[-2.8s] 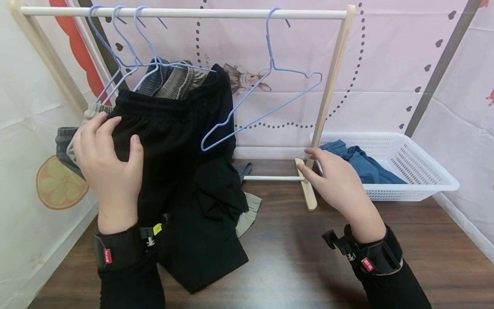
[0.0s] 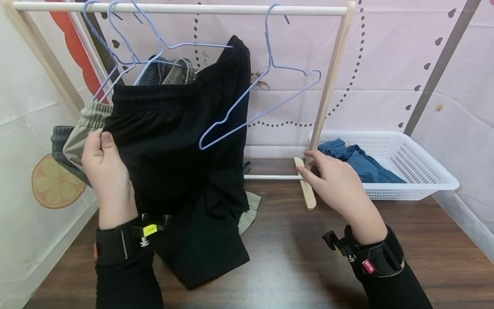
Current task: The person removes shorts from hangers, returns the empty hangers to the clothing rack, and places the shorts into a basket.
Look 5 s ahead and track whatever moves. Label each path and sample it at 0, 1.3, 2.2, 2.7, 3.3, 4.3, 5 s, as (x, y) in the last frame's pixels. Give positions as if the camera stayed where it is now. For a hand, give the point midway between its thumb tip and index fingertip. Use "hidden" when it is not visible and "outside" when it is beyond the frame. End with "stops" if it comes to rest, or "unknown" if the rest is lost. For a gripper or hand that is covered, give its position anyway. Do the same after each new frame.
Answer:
black shorts: (189, 159) (201, 176) (211, 188) (218, 193) (218, 201) (222, 204) (223, 194)
blue wire hanger: (170, 60) (211, 95) (232, 127) (244, 141) (252, 151) (265, 158) (263, 143)
left hand: (108, 128) (137, 136) (155, 144) (164, 149) (172, 152) (180, 163) (174, 157)
right hand: (290, 160) (296, 157) (296, 155) (295, 159) (292, 173) (302, 187) (304, 156)

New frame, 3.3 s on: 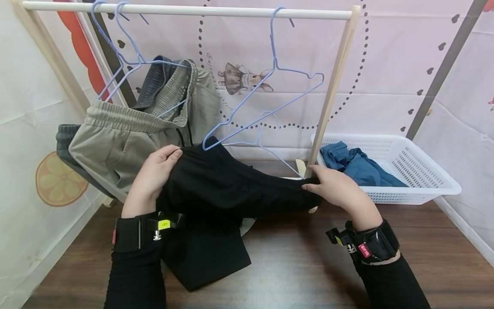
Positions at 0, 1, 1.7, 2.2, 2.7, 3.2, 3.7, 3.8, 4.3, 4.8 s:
black shorts: (220, 202) (223, 205) (225, 195) (229, 199) (241, 205) (247, 211) (251, 214) (251, 214) (256, 220) (259, 221)
blue wire hanger: (255, 153) (267, 160) (266, 144) (279, 151) (297, 161) (303, 166) (306, 168) (305, 167) (303, 172) (309, 171)
left hand: (175, 152) (183, 163) (177, 157) (186, 156) (204, 160) (213, 163) (220, 160) (223, 162) (239, 169) (224, 170)
right hand: (294, 175) (304, 190) (306, 158) (299, 157) (296, 158) (296, 161) (299, 162) (298, 162) (290, 167) (297, 165)

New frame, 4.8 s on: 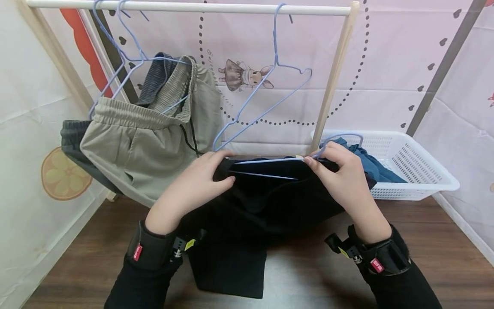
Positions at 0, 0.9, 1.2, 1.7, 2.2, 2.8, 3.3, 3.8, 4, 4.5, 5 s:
blue wire hanger: (307, 167) (317, 159) (313, 159) (303, 162) (297, 154) (283, 143) (265, 140) (248, 129) (241, 124) (229, 107) (197, 89)
left hand: (224, 166) (216, 158) (217, 158) (219, 166) (210, 155) (189, 145) (166, 139) (148, 138) (143, 137) (132, 133) (100, 129)
right hand: (296, 160) (311, 151) (307, 151) (298, 152) (298, 147) (308, 148) (313, 153) (316, 159) (314, 162) (302, 175) (299, 179)

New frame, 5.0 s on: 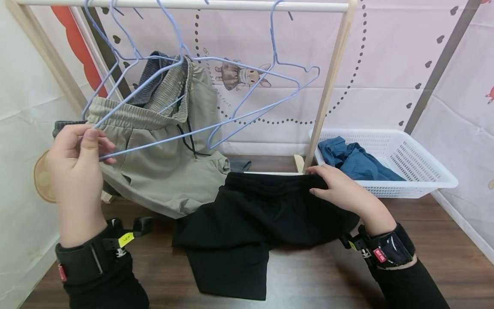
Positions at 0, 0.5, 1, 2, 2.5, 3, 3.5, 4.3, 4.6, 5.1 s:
blue wire hanger: (193, 88) (158, 79) (152, 77) (213, 72) (229, 74) (238, 81) stops
left hand: (94, 130) (63, 131) (64, 130) (138, 112) (160, 109) (168, 113) (169, 112) (161, 116) (165, 123) (186, 153)
right hand: (298, 179) (297, 180) (297, 179) (288, 182) (283, 184) (279, 187) (278, 188) (251, 215) (246, 223) (250, 227)

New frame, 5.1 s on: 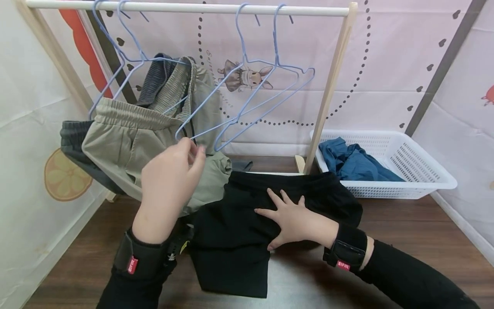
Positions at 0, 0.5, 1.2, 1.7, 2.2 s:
black shorts: (259, 220) (259, 220) (259, 219) (259, 219) (267, 212)
left hand: (190, 153) (206, 165) (212, 167) (214, 168) (217, 169)
right hand: (251, 227) (256, 218) (267, 193) (273, 178) (290, 163)

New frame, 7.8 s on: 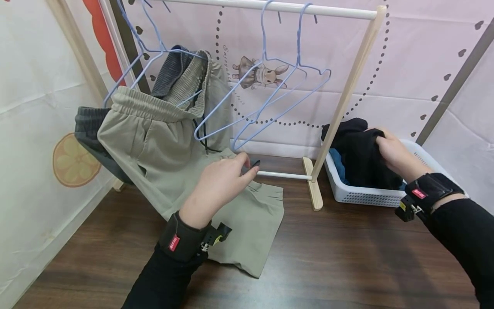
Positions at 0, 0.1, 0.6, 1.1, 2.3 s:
right hand: (355, 133) (352, 137) (336, 156) (333, 174) (334, 177)

